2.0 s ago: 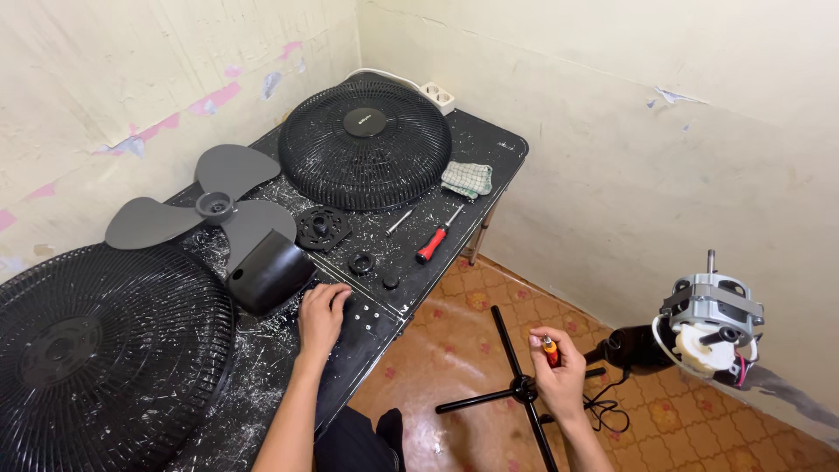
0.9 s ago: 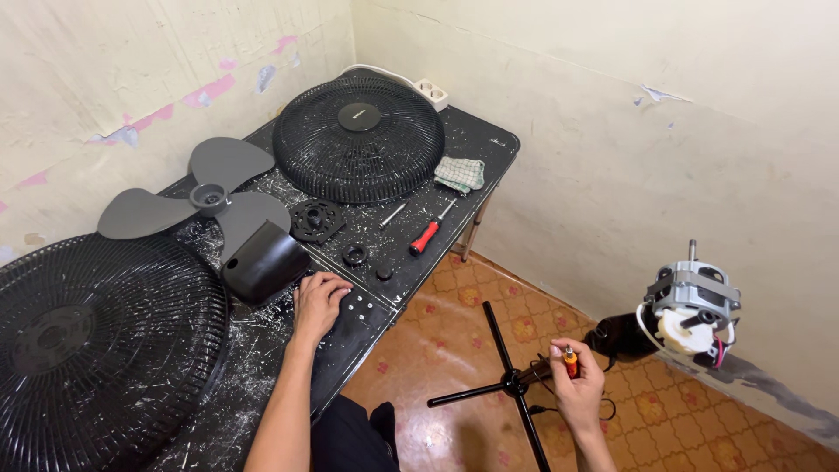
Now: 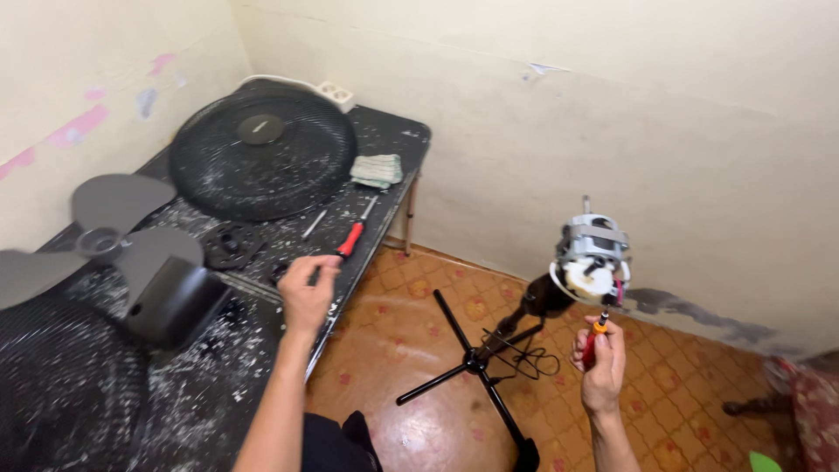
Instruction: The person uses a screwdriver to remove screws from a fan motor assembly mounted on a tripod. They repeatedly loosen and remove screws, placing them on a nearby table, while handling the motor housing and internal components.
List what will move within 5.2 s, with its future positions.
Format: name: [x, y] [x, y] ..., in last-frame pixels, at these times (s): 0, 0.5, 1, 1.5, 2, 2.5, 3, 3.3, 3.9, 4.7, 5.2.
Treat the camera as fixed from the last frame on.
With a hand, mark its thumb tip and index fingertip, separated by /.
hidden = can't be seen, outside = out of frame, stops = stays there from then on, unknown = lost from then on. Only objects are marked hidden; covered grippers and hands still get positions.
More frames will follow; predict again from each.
red and orange screwdriver: [596, 336] [655, 336] [647, 316] [645, 321] [655, 317] [526, 278] [340, 216] [335, 220] [343, 223] [356, 227] [356, 227]
left hand: [332, 261]/[334, 259] [595, 314]/[586, 247] [607, 306]/[617, 254] [600, 300]/[598, 255] [638, 344]/[636, 319] [520, 295]/[522, 274] [339, 224]/[333, 216] [332, 232]/[327, 222] [367, 195]/[363, 189] [621, 303]/[620, 292] [615, 297]/[647, 275]
right hand: [600, 338]/[590, 322] [616, 324]/[645, 324] [612, 309]/[627, 306] [637, 313]/[629, 314] [641, 320]/[623, 322] [632, 310]/[634, 302] [620, 307]/[628, 291] [617, 308]/[619, 298] [626, 317]/[617, 305] [614, 307]/[609, 294] [616, 310]/[610, 300]

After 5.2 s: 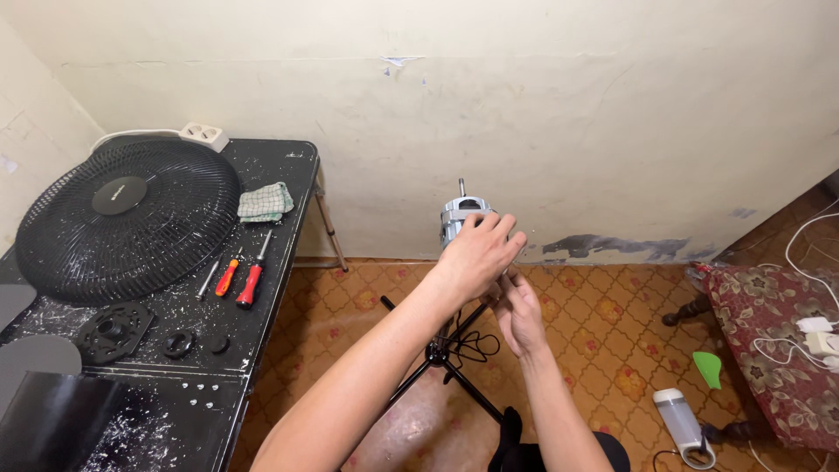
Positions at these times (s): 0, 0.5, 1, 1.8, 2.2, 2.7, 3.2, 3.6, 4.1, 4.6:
fan motor on black stand: [465, 226] [471, 240] [474, 240] [474, 243] [474, 244] [469, 244] [455, 229] [455, 228] [457, 229] [462, 236]
black capacitor with wires: hidden [490, 276] [490, 273] [493, 278] [490, 277] [487, 275] [493, 253] [497, 236] [500, 226] hidden
left hand: [492, 269]/[511, 240] [491, 278]/[498, 217] [477, 284]/[498, 238] [480, 288]/[494, 247] [479, 289]/[490, 254] [477, 287]/[490, 241] [476, 273]/[505, 246] [469, 288]/[489, 261] [475, 294]/[496, 238] [477, 272]/[493, 210]
right hand: [505, 278]/[499, 269] [497, 285]/[495, 276] [488, 285]/[490, 275] [482, 280]/[493, 278] [490, 290]/[496, 282] [503, 292]/[505, 266] [498, 263]/[492, 247] [507, 239]/[505, 223] [510, 224]/[505, 205] [486, 260]/[481, 239]

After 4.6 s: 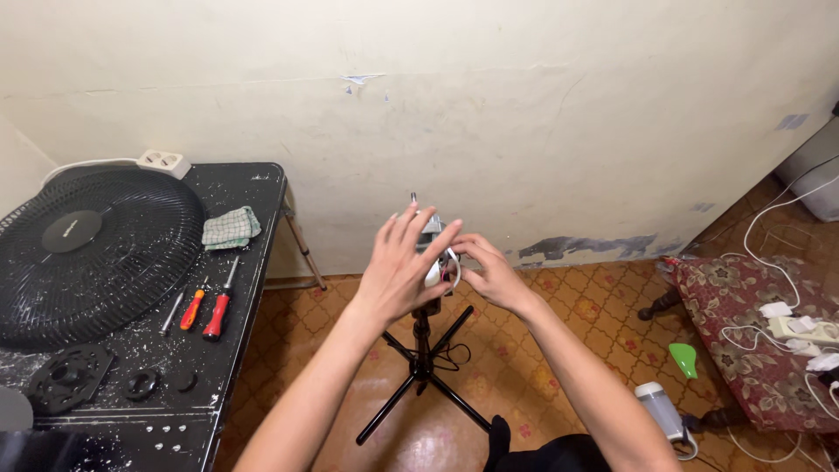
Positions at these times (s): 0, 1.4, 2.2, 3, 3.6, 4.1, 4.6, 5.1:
red and orange screwdriver: [193, 308] [193, 308] [193, 308] [193, 308] [193, 308] [200, 301] [207, 258] [321, 266]
fan motor on black stand: [430, 249] [425, 248] [435, 234] [424, 224] [422, 230] [426, 227] [424, 228] [419, 224]
left hand: [447, 285]/[455, 223] [440, 303]/[417, 263] [443, 303]/[395, 253] [313, 309]/[304, 288] [187, 322]/[185, 310] [206, 315]/[192, 317] [212, 267]/[204, 265] [325, 284]/[317, 274]
right hand: [457, 270]/[451, 250] [426, 256]/[427, 217] [442, 234]/[440, 202] [436, 217]/[431, 191] [431, 226]/[433, 198] [438, 224]/[436, 198] [437, 223]/[433, 199] [432, 216]/[431, 196]

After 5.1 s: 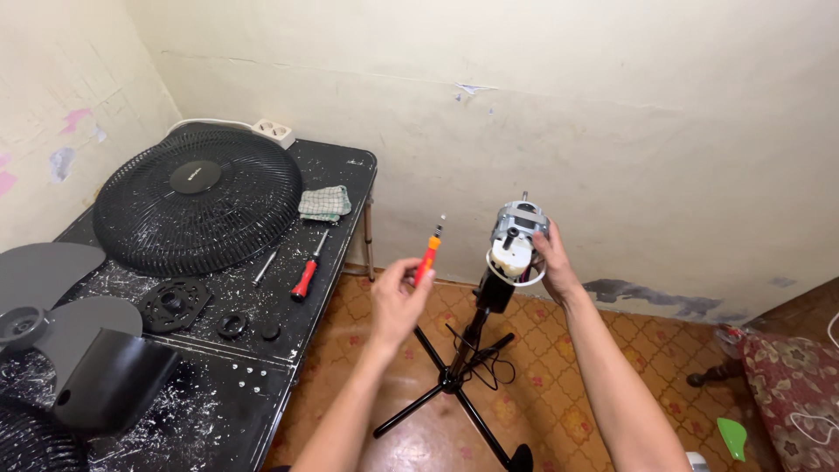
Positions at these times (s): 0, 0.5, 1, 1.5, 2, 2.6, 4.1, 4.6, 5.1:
red and orange screwdriver: [429, 254] [477, 281] [473, 275] [489, 271] [481, 263] [507, 251] [509, 256] [503, 262] [513, 287]
fan motor on black stand: [518, 237] [513, 271] [516, 261] [527, 252] [544, 237] [544, 238] [545, 243] [537, 241] [540, 237]
left hand: [430, 272]/[422, 261] [473, 297]/[474, 283] [468, 293]/[481, 288] [484, 279]/[492, 277] [476, 275]/[474, 258] [506, 259]/[507, 241] [505, 263]/[493, 250] [504, 265]/[493, 260] [516, 295]/[505, 285]
right hand: [538, 231]/[532, 213] [534, 284]/[529, 241] [534, 269]/[530, 243] [541, 261]/[545, 239] [559, 242]/[569, 232] [557, 240]/[554, 224] [557, 249]/[561, 227] [550, 250]/[553, 230] [552, 242]/[557, 227]

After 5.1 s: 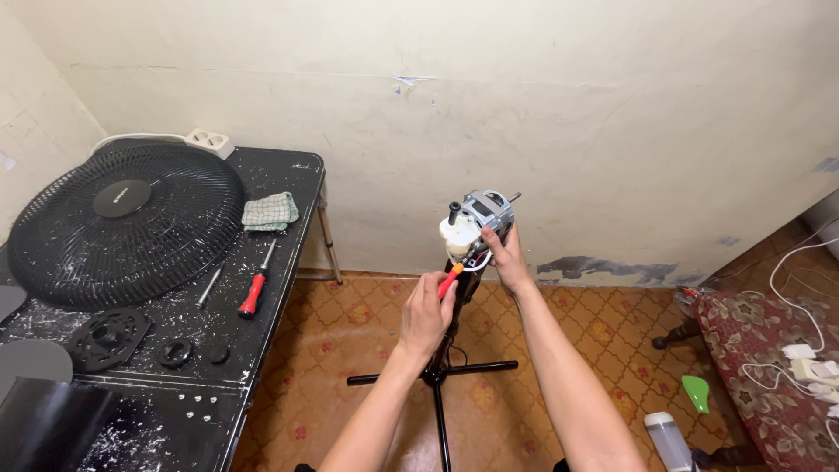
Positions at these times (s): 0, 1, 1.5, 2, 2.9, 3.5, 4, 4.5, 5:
left hand: [454, 285]/[443, 276] [456, 285]/[446, 279] [465, 290]/[451, 284] [464, 290]/[446, 281] [459, 273]/[450, 276] [459, 271]/[447, 265] [457, 265]/[447, 265] [463, 274]/[455, 270] [461, 277]/[449, 266]
right hand: [486, 227]/[493, 211] [490, 233]/[495, 213] [496, 242]/[498, 222] [521, 250]/[496, 236] [490, 271]/[472, 266] [497, 263]/[481, 252] [499, 261]/[474, 251] [484, 249]/[477, 255] [481, 243]/[474, 257]

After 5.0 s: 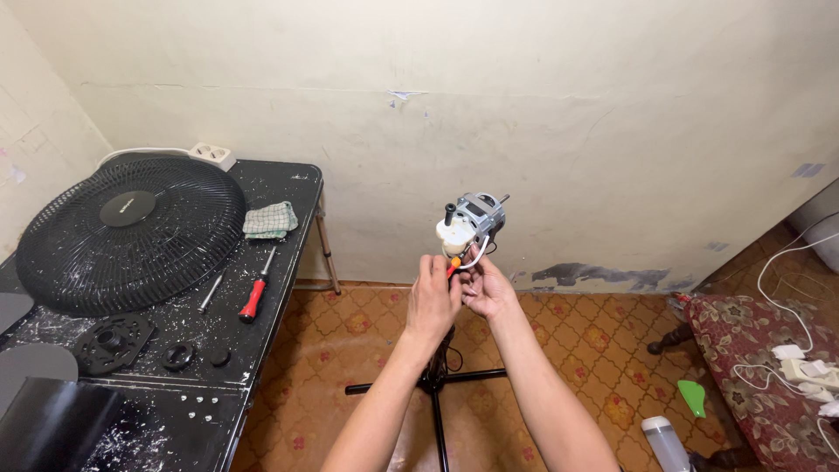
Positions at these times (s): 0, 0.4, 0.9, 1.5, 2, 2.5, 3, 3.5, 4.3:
red and orange screwdriver: [454, 266] [455, 265] [453, 262] [451, 255] [453, 253] [456, 251] [457, 252] [436, 245] [422, 238]
left hand: [456, 276]/[445, 265] [457, 274]/[449, 267] [456, 268]/[448, 264] [455, 263]/[447, 256] [454, 260]/[447, 258] [456, 256]/[450, 254] [459, 256]/[450, 259] [450, 253]/[430, 250] [452, 256]/[430, 238]
right hand: [476, 245]/[469, 259] [478, 245]/[470, 256] [478, 247]/[472, 251] [476, 244]/[468, 248] [475, 245]/[471, 246] [478, 248]/[473, 244] [480, 248]/[476, 245] [483, 258]/[473, 254] [460, 270]/[503, 219]

